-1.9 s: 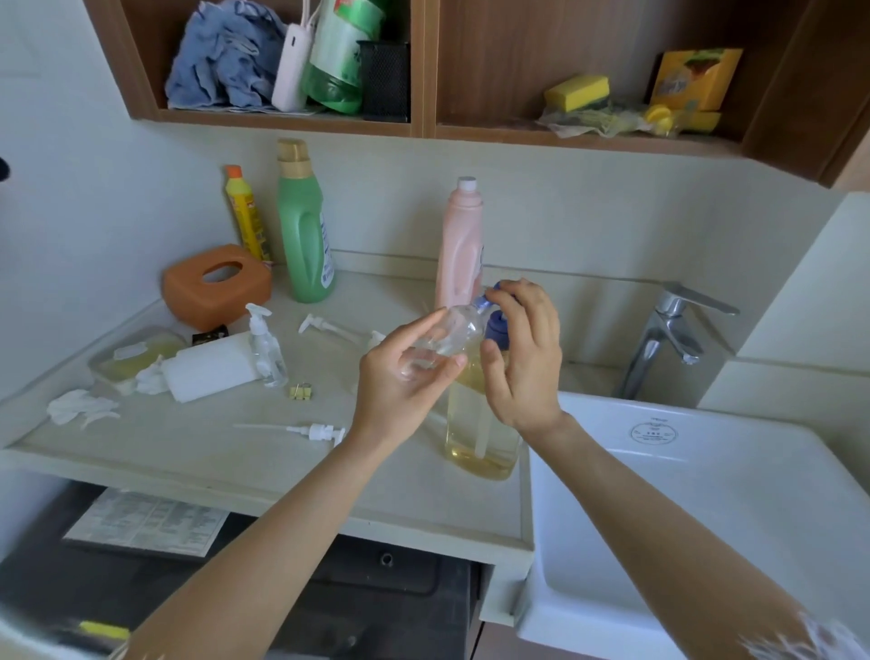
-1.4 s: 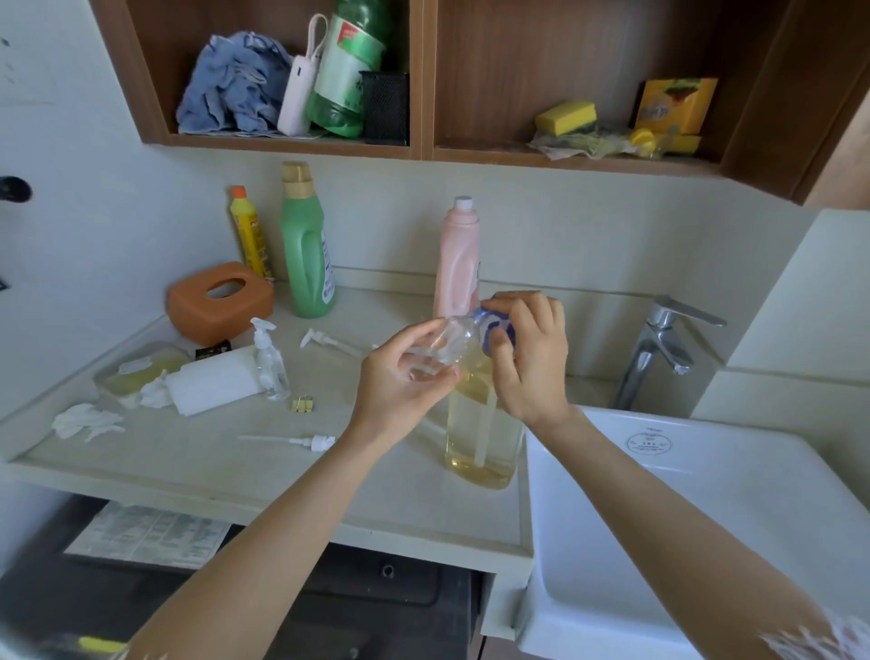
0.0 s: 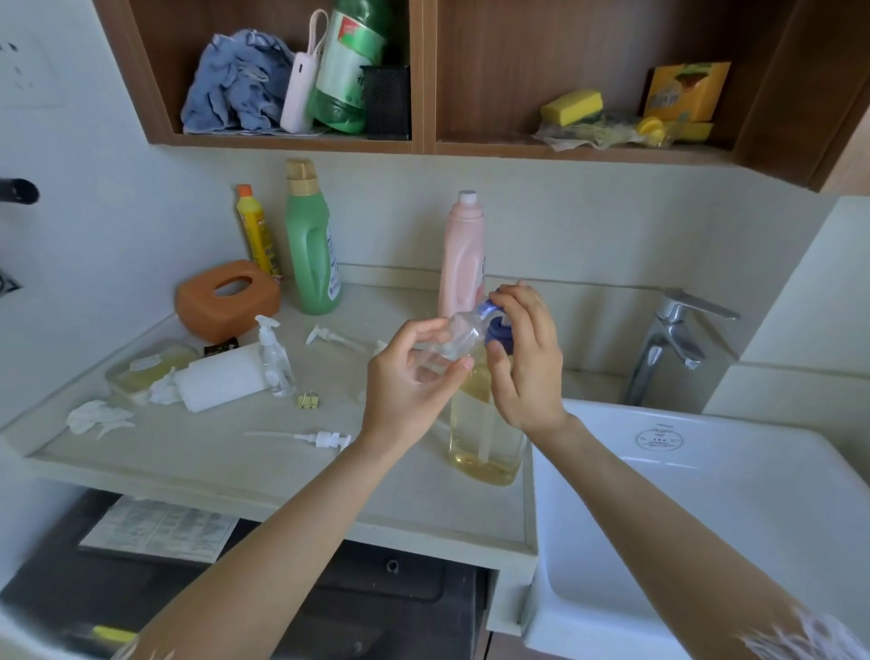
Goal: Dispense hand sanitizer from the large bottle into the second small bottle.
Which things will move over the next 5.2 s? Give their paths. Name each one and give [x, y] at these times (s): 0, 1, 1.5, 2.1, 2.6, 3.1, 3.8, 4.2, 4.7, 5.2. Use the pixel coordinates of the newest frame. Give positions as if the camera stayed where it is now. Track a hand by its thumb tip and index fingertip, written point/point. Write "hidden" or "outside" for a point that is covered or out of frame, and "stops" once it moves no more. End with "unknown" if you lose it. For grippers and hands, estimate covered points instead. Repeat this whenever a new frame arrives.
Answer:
small clear plastic bottle: [449, 343] [445, 349] [442, 352] [422, 336] [418, 269] [423, 339] [441, 367] stops
left hand: [467, 361]/[447, 326] [467, 367]/[448, 320] [468, 367]/[448, 325] [430, 319]/[441, 312] [436, 263]/[433, 221] [447, 335]/[432, 303] [460, 337]/[464, 326] [460, 343]/[463, 339] [465, 343]/[473, 345] [466, 343]/[471, 342]
right hand: [496, 331]/[492, 299] [498, 329]/[492, 302] [501, 329]/[485, 309] [505, 313]/[482, 302] [501, 319]/[481, 304] [505, 320]/[482, 303] [508, 319]/[486, 303] [507, 325]/[483, 315] [504, 334]/[489, 313] [513, 310]/[490, 299]

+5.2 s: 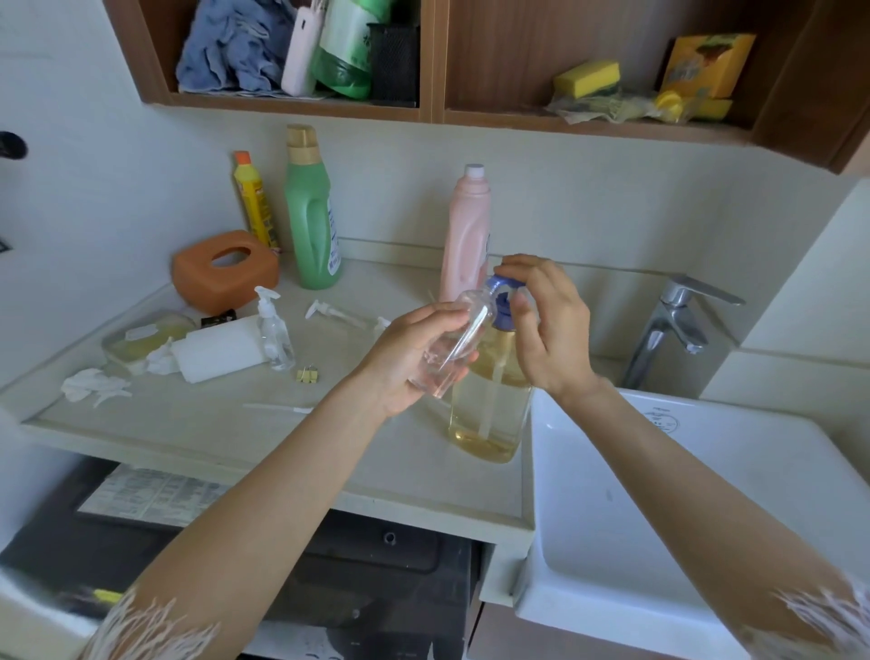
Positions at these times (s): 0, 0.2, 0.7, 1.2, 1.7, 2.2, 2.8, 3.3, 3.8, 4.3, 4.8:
left hand: [474, 316]/[478, 316] [468, 311]/[486, 324] [469, 320]/[478, 334] [465, 306]/[483, 323] [463, 321]/[479, 335] [463, 314]/[482, 322] [453, 311]/[470, 304] [461, 327]/[481, 330] [460, 315]/[478, 322] [463, 326]/[481, 335] [466, 312]/[488, 324]
right hand: [524, 283]/[499, 272] [518, 294]/[501, 277] [518, 298]/[494, 283] [508, 299]/[500, 278] [519, 296]/[497, 286] [509, 286]/[498, 275] [524, 281]/[500, 264] [509, 297]/[493, 290] [519, 283]/[501, 270] [500, 305]/[495, 295] [516, 285]/[500, 275]

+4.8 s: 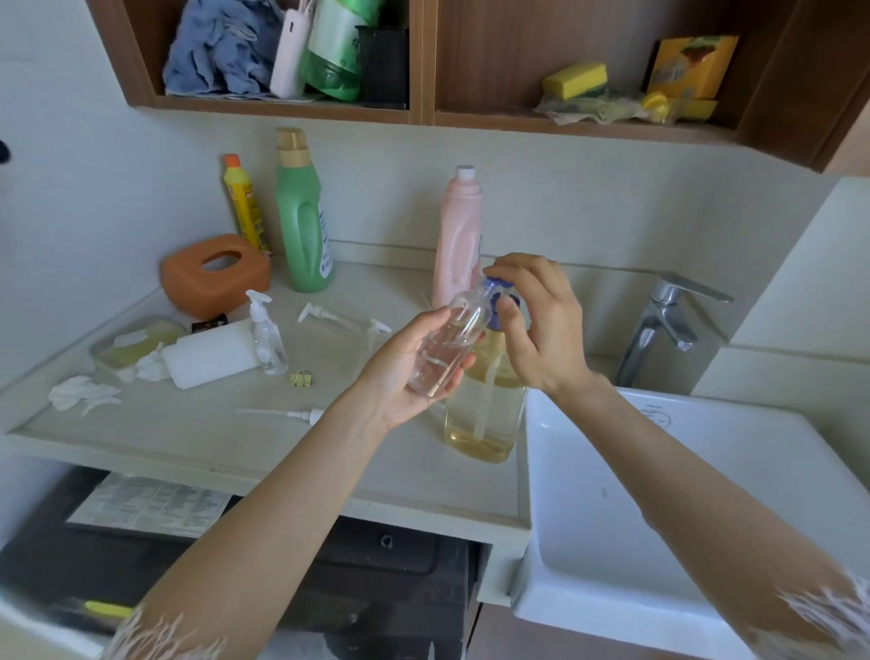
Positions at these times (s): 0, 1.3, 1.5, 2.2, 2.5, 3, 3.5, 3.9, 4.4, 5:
small clear plastic bottle: [447, 344] [453, 329] [453, 337] [455, 329] [453, 338] [458, 325] [452, 333] [458, 327] [456, 324] [445, 352]
left hand: [459, 312]/[481, 323] [482, 333]/[462, 308] [478, 342]/[458, 316] [479, 346]/[455, 311] [480, 351]/[454, 317] [487, 339]/[460, 307] [478, 344]/[454, 316] [486, 337]/[465, 308] [480, 339]/[459, 311] [471, 334]/[474, 334]
right hand: [509, 284]/[492, 275] [504, 296]/[487, 279] [514, 296]/[484, 286] [517, 294]/[498, 282] [511, 305]/[491, 294] [517, 292]/[499, 275] [519, 299]/[491, 286] [516, 277]/[494, 276] [525, 281]/[491, 275] [512, 298]/[484, 286]

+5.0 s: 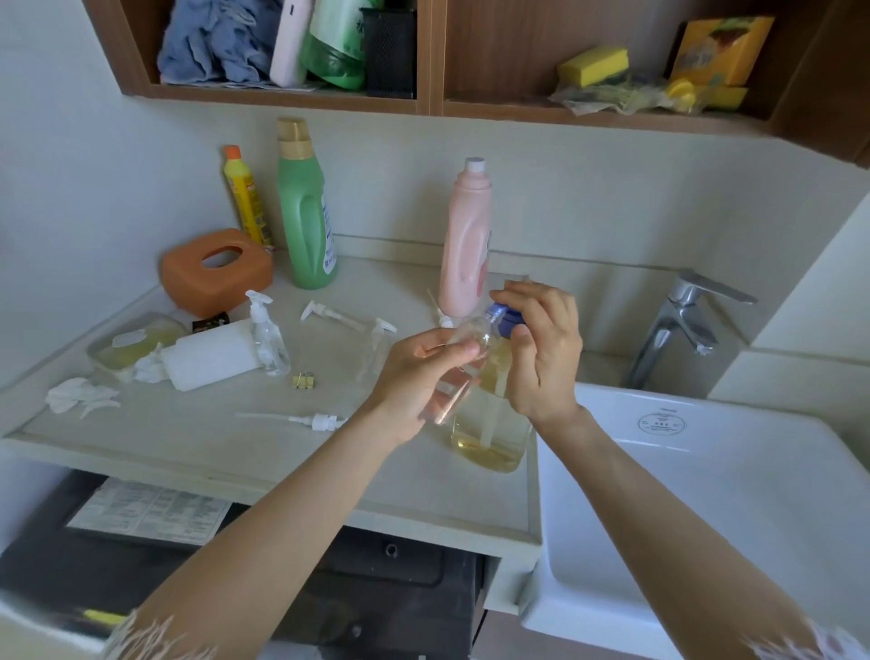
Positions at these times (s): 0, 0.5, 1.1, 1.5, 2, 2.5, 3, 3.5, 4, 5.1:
small clear plastic bottle: [455, 367] [433, 367] [431, 360] [427, 350] [464, 356] [467, 353] [458, 348] [465, 334] [460, 341] [457, 332]
left hand: [483, 348]/[487, 348] [459, 344]/[460, 336] [434, 334]/[471, 287] [441, 330]/[449, 313] [480, 354]/[472, 319] [497, 363]/[474, 312] [487, 361]/[475, 310] [489, 350]/[470, 306] [483, 356]/[466, 311] [481, 346]/[461, 300]
right hand: [528, 311]/[498, 295] [539, 300]/[499, 286] [518, 306]/[494, 289] [524, 309]/[496, 287] [528, 306]/[502, 281] [536, 302]/[514, 279] [529, 307]/[503, 300] [532, 291]/[509, 278] [521, 305]/[498, 296] [535, 272]/[508, 269]

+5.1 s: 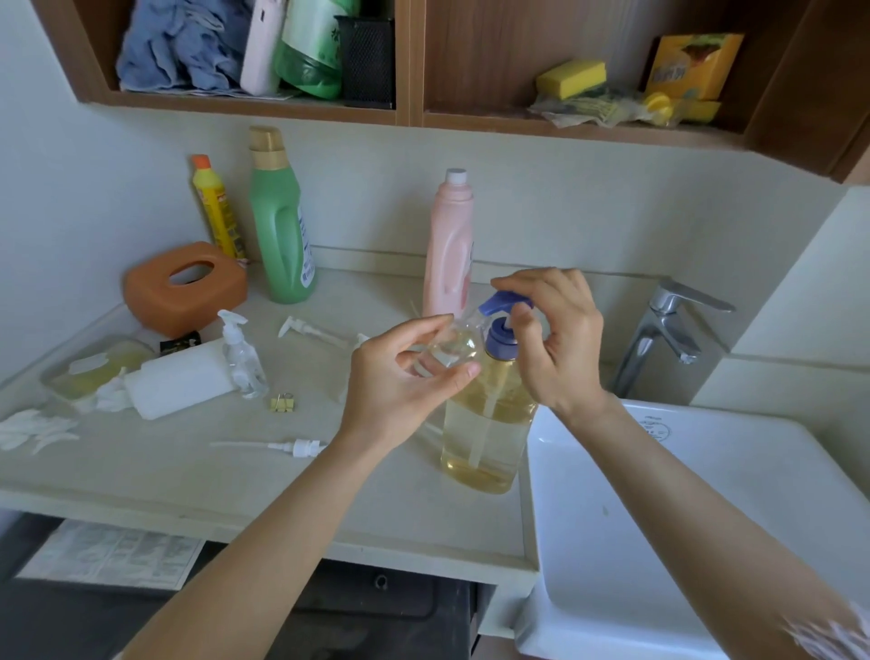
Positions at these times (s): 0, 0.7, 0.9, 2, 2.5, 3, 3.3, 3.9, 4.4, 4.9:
small clear plastic bottle: [446, 352] [450, 354] [453, 352] [451, 351] [444, 356] [445, 354] [448, 356] [450, 360] [425, 346] [283, 346]
left hand: [471, 367]/[449, 318] [475, 369]/[453, 321] [478, 365]/[458, 319] [493, 367]/[479, 330] [485, 373]/[474, 342] [486, 365]/[474, 332] [483, 370]/[473, 349] [481, 372]/[472, 359] [463, 358]/[455, 335] [291, 328]/[298, 318]
right hand: [526, 291]/[497, 286] [518, 319]/[495, 301] [521, 306]/[498, 294] [520, 324]/[501, 299] [518, 343]/[487, 311] [515, 339]/[485, 312] [514, 332]/[483, 313] [514, 343]/[483, 320] [533, 319]/[495, 293] [393, 351]/[361, 347]

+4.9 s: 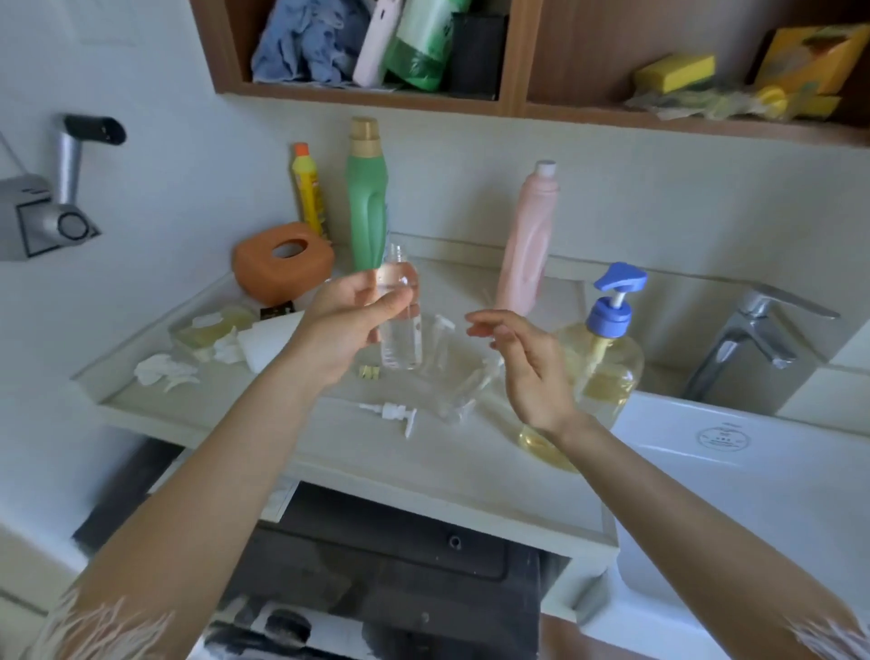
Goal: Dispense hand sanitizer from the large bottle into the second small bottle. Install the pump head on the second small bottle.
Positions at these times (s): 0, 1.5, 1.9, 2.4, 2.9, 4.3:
small clear plastic bottle: [398, 310] [340, 406] [337, 411] [337, 414] [337, 416] [431, 374]
white pump head with tube: [390, 411] [348, 359] [335, 370] [332, 372] [333, 373] [408, 320]
left hand: [410, 294]/[411, 287] [361, 400]/[357, 370] [358, 399]/[350, 369] [355, 397]/[344, 372] [357, 401]/[345, 390] [394, 324]/[411, 328]
right hand: [498, 322]/[466, 317] [353, 357]/[332, 346] [322, 378]/[353, 359] [318, 386]/[341, 364] [322, 387]/[332, 365] [425, 376]/[425, 341]

